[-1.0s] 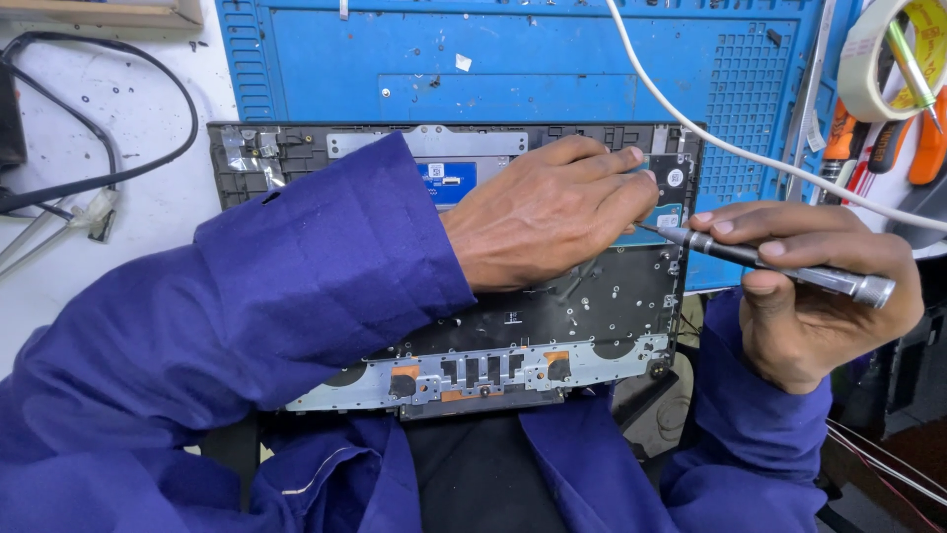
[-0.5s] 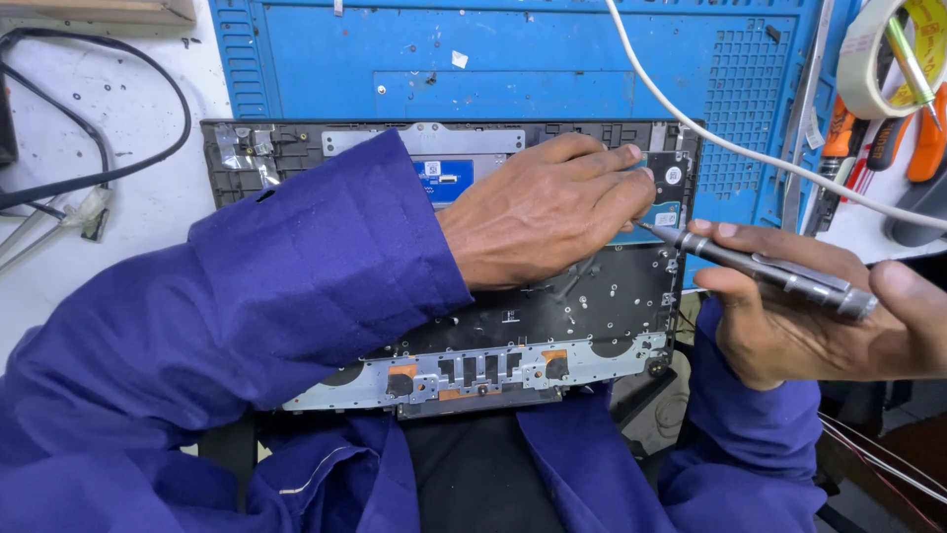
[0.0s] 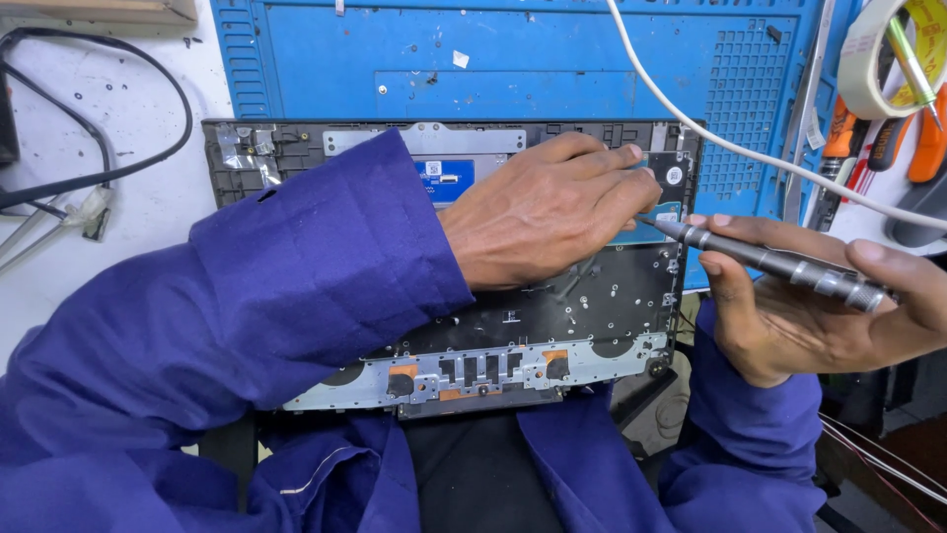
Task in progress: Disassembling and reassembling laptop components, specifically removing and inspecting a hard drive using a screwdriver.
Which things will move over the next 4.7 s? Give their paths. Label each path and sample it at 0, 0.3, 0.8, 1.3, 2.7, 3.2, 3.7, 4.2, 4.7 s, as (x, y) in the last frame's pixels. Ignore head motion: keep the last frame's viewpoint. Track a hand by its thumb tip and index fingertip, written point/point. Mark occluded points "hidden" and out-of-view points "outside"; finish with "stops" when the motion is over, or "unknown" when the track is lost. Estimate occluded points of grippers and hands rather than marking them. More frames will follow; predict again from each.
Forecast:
silver precision screwdriver: (764, 259) (826, 234) (805, 167) (797, 170) (774, 246) (768, 258) (767, 255) (815, 232) (799, 178)
left hand: (630, 194)/(636, 204) (634, 235)/(655, 190) (621, 222)/(627, 208) (624, 226)/(625, 208) (637, 197)/(631, 201) (638, 194)/(626, 204) (630, 194)/(630, 199) (639, 236)/(648, 189) (606, 230)/(625, 212)
right hand: (705, 224)/(849, 235) (777, 208)/(893, 214) (760, 150)/(886, 144) (745, 151)/(872, 147) (721, 221)/(907, 219) (704, 245)/(887, 254) (703, 233)/(765, 209) (778, 207)/(793, 205) (744, 157)/(873, 157)

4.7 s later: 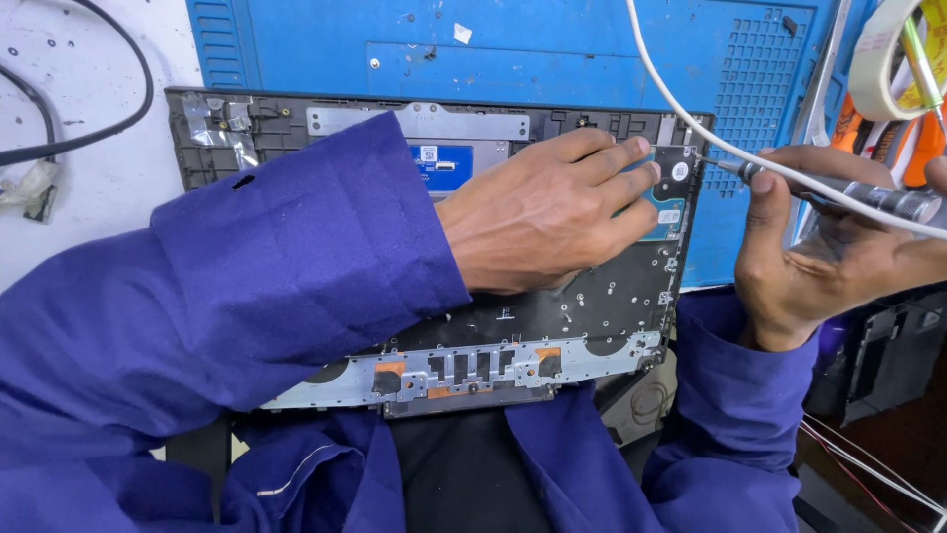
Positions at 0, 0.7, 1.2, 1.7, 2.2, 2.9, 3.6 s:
silver precision screwdriver: (821, 185) (808, 174) (812, 180) (807, 166) (812, 166) (807, 175) (816, 190)
right hand: (762, 159)/(907, 168) (810, 175)/(919, 129) (770, 146)/(865, 132) (804, 167)/(912, 92) (782, 142)/(881, 113) (791, 188)/(907, 117) (778, 167)/(876, 172)

